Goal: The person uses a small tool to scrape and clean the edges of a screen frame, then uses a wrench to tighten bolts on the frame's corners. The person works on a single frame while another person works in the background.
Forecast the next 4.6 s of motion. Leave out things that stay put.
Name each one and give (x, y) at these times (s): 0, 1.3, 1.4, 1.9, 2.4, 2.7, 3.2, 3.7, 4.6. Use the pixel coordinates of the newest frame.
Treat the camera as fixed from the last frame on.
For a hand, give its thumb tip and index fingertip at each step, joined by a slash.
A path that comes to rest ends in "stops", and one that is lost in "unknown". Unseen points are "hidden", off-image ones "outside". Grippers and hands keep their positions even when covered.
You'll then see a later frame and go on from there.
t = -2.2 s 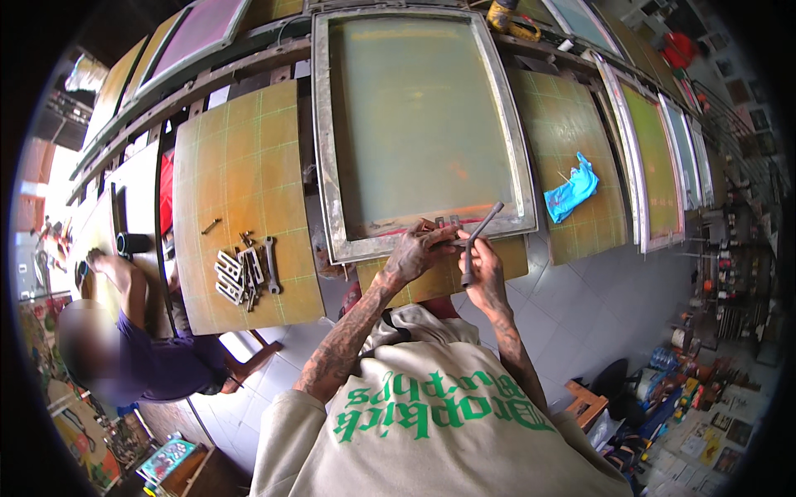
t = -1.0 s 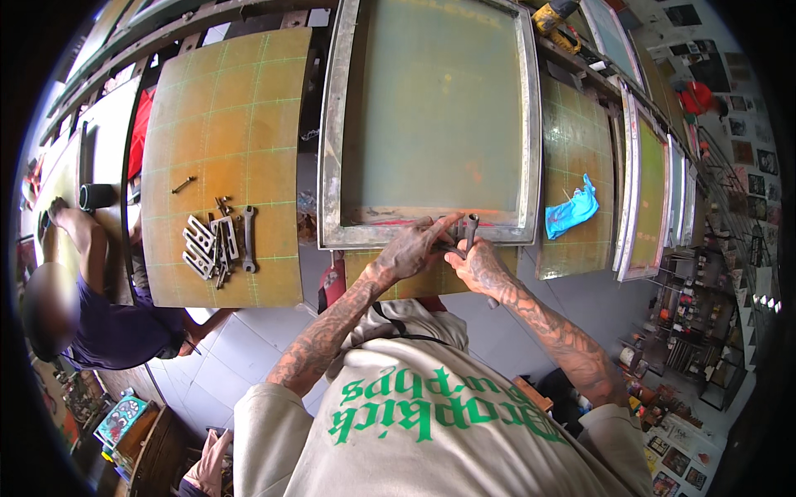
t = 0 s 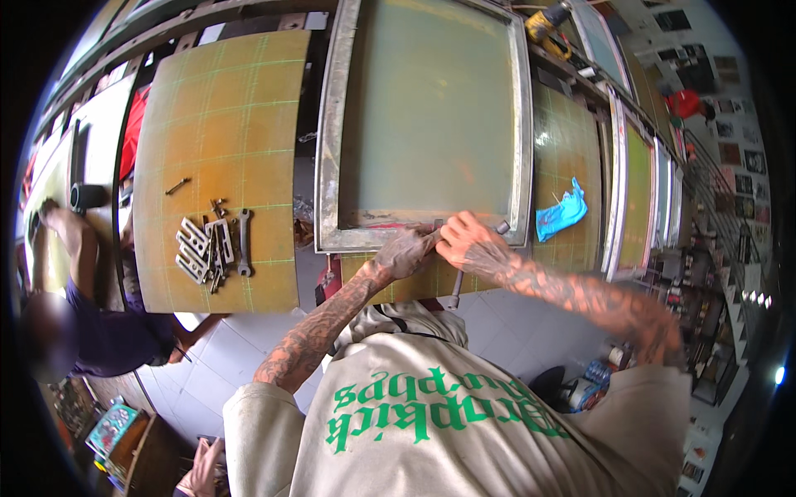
Y-shaped metal socket wrench: (468, 257) (445, 250) (441, 251) (457, 251) (456, 241) (458, 245) (454, 250) (463, 259) (451, 252)
left hand: (433, 253)/(445, 228) (436, 252)/(452, 225) (434, 252)/(451, 220) (430, 252)/(449, 221) (438, 258)/(454, 221) (438, 258)/(450, 234) (428, 255)/(446, 227) (427, 253)/(444, 225) (418, 248)/(433, 215)
right hand: (458, 249)/(453, 246) (432, 255)/(447, 248) (434, 255)/(446, 252) (449, 251)/(453, 245) (450, 248)/(452, 238) (449, 251)/(448, 240) (442, 253)/(445, 243) (443, 251)/(448, 244) (432, 250)/(440, 237)

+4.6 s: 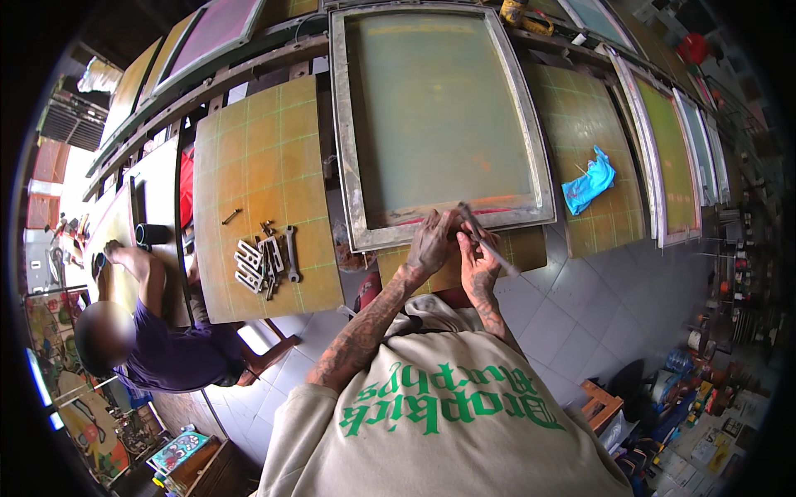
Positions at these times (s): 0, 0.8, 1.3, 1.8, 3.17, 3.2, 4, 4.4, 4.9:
left hand: (453, 241)/(458, 206) (461, 241)/(466, 206) (455, 247)/(458, 209) (458, 244)/(449, 200) (462, 250)/(463, 238) stops
right hand: (461, 237)/(467, 224) (467, 226)/(468, 221) (459, 234)/(465, 205) (450, 240)/(455, 228) (478, 238)/(476, 233) (478, 239)/(475, 232) (477, 243)/(475, 235) stops

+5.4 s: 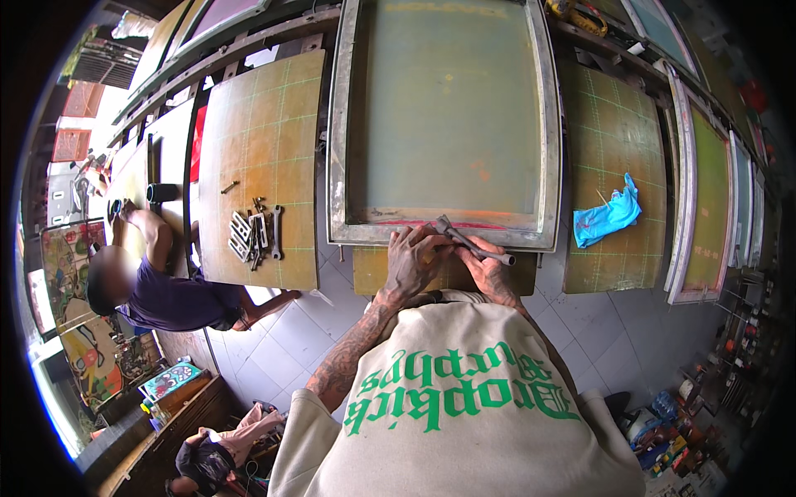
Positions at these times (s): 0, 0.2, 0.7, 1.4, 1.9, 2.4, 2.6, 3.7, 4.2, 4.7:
Y-shaped metal socket wrench: (475, 250) (475, 250) (476, 248) (480, 261) (506, 262) (488, 260) (483, 259) (480, 248) (483, 255) (485, 255)
left hand: (450, 252)/(447, 242) (451, 249)/(449, 243) (452, 249)/(449, 241) (438, 254)/(445, 259) (252, 259)/(249, 261) (247, 234)/(241, 234) (246, 246)/(241, 244) (434, 222)/(427, 220) (431, 224)/(424, 220) (428, 233)/(416, 231)
right hand: (459, 250)/(457, 244) (462, 248)/(460, 244) (462, 251)/(460, 243) (451, 260)/(452, 250) (485, 260)/(500, 267) (470, 248)/(484, 256) (469, 247)/(484, 259) (458, 251)/(478, 262) stops

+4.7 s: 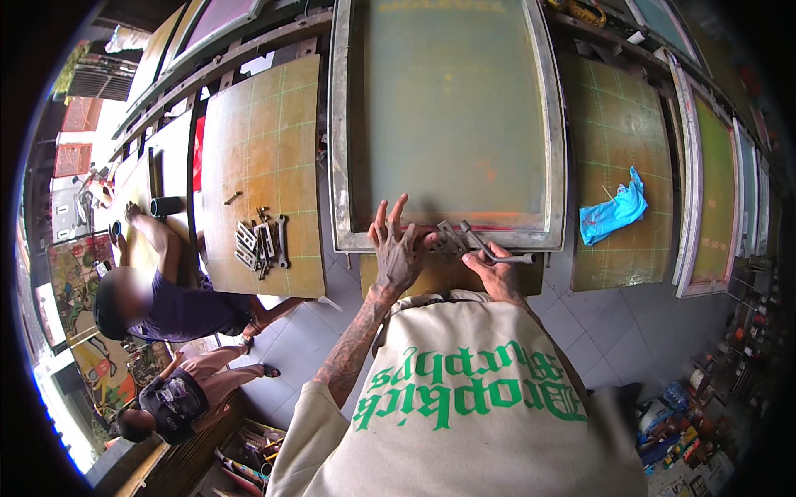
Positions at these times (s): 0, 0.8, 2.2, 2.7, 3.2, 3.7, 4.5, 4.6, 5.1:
Y-shaped metal socket wrench: (491, 256) (495, 258) (474, 259) (468, 264) (476, 259) (533, 262) (574, 255) (573, 245) (458, 254)
slotted metal bracket plate: (453, 240) (452, 243) (294, 269) stops
left hand: (433, 236)/(422, 234) (459, 263)/(448, 215) (316, 273)/(277, 256) (332, 246)/(298, 226) (364, 229)/(340, 207) (364, 230)/(340, 208) (363, 229)/(338, 208) (365, 233)/(342, 208) (422, 273)/(423, 259)
right hand: (466, 257)/(483, 264) (474, 255)/(485, 263) (460, 253)/(464, 248) (461, 263)/(465, 252) (466, 257)/(474, 253) (525, 258)/(530, 253) (567, 246)/(572, 252) (561, 243)/(565, 247) (435, 263)/(438, 263)

